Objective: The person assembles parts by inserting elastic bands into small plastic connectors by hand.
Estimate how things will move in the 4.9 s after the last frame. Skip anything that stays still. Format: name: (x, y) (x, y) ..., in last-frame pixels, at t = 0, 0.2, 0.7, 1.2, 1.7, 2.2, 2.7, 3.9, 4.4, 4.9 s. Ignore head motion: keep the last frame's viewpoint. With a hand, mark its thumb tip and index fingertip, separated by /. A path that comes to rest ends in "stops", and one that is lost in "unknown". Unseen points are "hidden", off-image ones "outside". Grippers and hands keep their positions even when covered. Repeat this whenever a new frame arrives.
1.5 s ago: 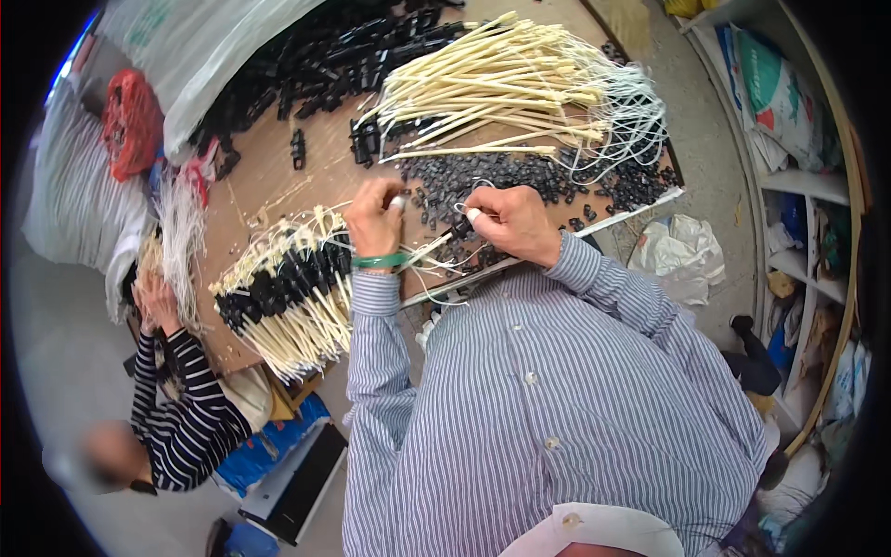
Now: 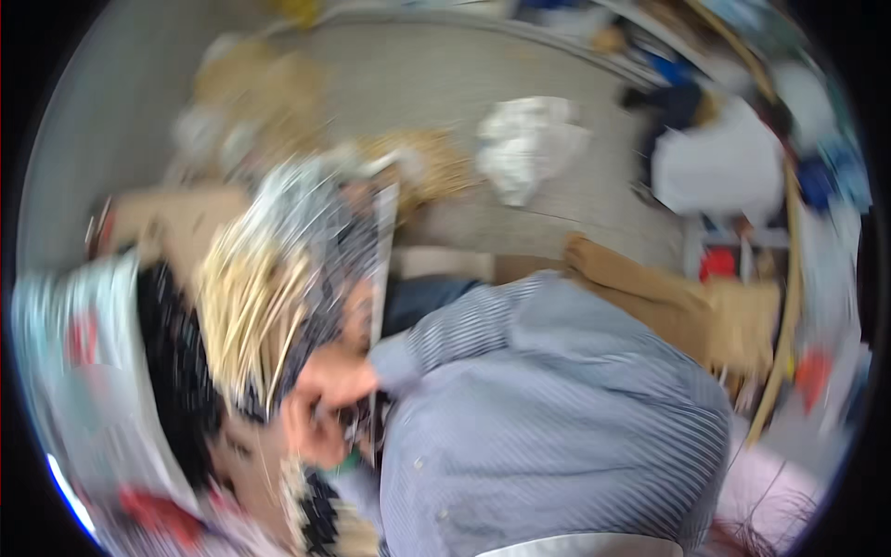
cream stick assembly with black connector and string: hidden hidden (338, 403) (321, 404) (318, 412) (319, 533) hidden hidden hidden hidden
black plastic connector: (251, 420) (251, 420) (251, 420) (251, 420) (251, 420) (251, 420) (268, 407) (306, 417) (305, 428) (313, 411)
cream stick with white elastic string: (291, 341) (291, 341) (291, 341) (291, 341) (291, 341) (291, 341) (301, 337) (309, 388) (295, 404) (309, 384)
left hand: (323, 404)/(312, 390) (329, 401)/(319, 388) (323, 404)/(313, 396) (332, 403)/(306, 386) (328, 423)/(305, 416) (319, 525)/(301, 540) (271, 416)/(257, 400) (317, 413)/(290, 406) (316, 411)/(304, 409) (321, 413)/(300, 400)
right hand: (323, 413)/(315, 398) (321, 382)/(323, 378) (324, 388)/(316, 390) (311, 389)/(290, 389) (317, 408)/(301, 402) (329, 407)/(314, 404) (301, 319)/(297, 319) (303, 387)/(286, 381) (327, 404)/(311, 401) (310, 392)/(306, 389)

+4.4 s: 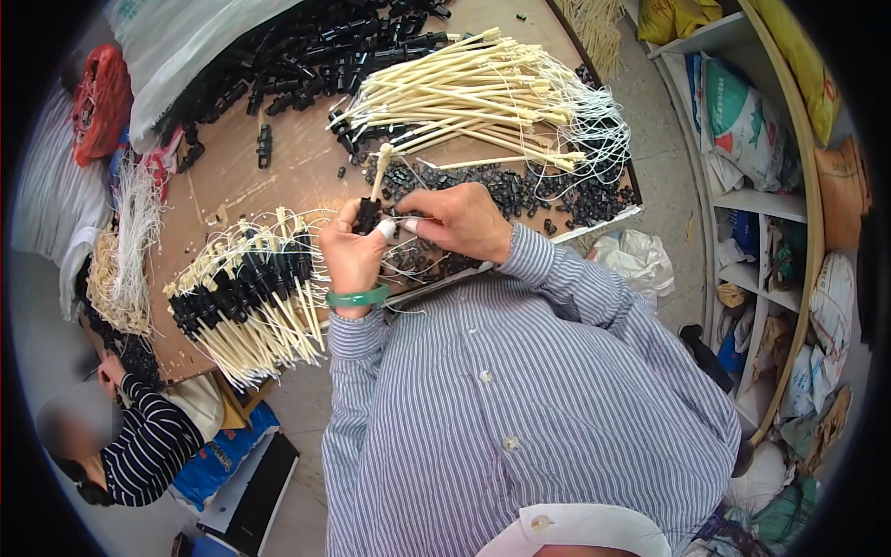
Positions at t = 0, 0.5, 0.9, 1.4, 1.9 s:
black plastic connector: (368, 216) (400, 217) (403, 226) (410, 218) hidden
cream stick with white elastic string: (376, 189) (412, 196) (402, 224) (397, 231) hidden
left hand: (390, 218)/(383, 203) (386, 223)/(392, 194) (402, 234)/(406, 191) (364, 193)/(355, 171) (420, 200)/(430, 180)
right hand: (414, 228)/(407, 210) (422, 205)/(418, 198) (417, 223)/(412, 212) (425, 202)/(423, 200) (426, 187)/(419, 185)

